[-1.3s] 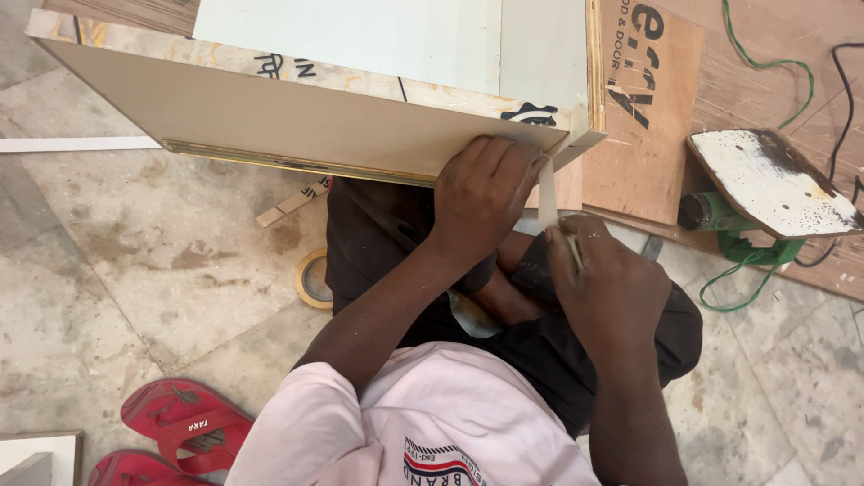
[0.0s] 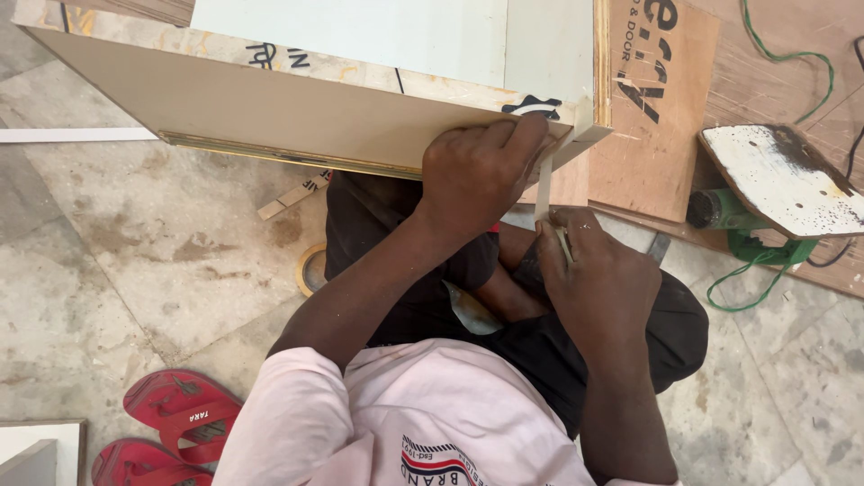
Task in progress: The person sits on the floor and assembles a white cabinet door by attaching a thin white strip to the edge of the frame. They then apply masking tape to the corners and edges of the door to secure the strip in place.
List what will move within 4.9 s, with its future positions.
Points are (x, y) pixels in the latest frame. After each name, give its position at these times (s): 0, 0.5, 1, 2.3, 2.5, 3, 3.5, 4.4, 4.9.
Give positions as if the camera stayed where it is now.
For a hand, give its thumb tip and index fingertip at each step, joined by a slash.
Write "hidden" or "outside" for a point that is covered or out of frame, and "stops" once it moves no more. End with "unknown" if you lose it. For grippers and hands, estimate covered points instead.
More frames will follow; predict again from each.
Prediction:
roll of cream masking tape: (564, 244) (568, 243) (570, 246) (587, 137) (590, 122) (605, 151) (609, 160) hidden hidden
left hand: (548, 137)/(527, 137) (545, 148)/(526, 143) (536, 158)/(527, 149) (529, 207)/(535, 152) (529, 212)/(537, 155) (520, 211)/(539, 158) (517, 211)/(541, 162) (565, 230)/(580, 171) (598, 228)/(552, 151)
right hand: (541, 225)/(557, 221) (545, 224)/(560, 221) (544, 225)/(561, 222) (583, 143)/(595, 136) (575, 137)/(586, 130) (574, 167)/(599, 162) (574, 170)/(600, 175) (558, 135)/(568, 123) (559, 146)/(554, 134)

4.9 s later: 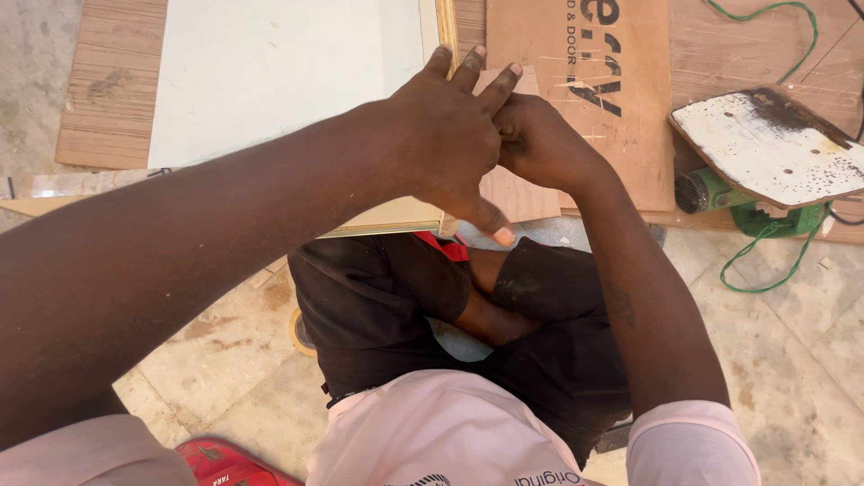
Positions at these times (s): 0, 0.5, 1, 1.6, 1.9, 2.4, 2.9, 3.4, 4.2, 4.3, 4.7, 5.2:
roll of cream masking tape: hidden hidden (485, 149) hidden hidden hidden (520, 142) (492, 157) (488, 128) (487, 125) (549, 166) (517, 191)
left hand: (501, 238)/(459, 164) (517, 228)/(464, 145) (501, 131)/(479, 38) (434, 202)/(381, 150) (422, 187)/(380, 152) (431, 193)/(381, 148) (396, 205)/(381, 180) (426, 217)/(417, 194) (413, 182)/(404, 156) (417, 178)/(408, 156) (401, 203)/(387, 203) (443, 183)/(420, 134)
right hand: (486, 149)/(478, 140) (481, 130)/(482, 119) (478, 175)/(493, 121) (464, 116)/(475, 94) (459, 154)/(481, 108) (466, 135)/(489, 100) (483, 158)/(530, 112) (443, 184)/(511, 116) (449, 171)/(517, 91) (446, 166)/(513, 86) (525, 176)/(563, 133) (488, 205)/(530, 155)

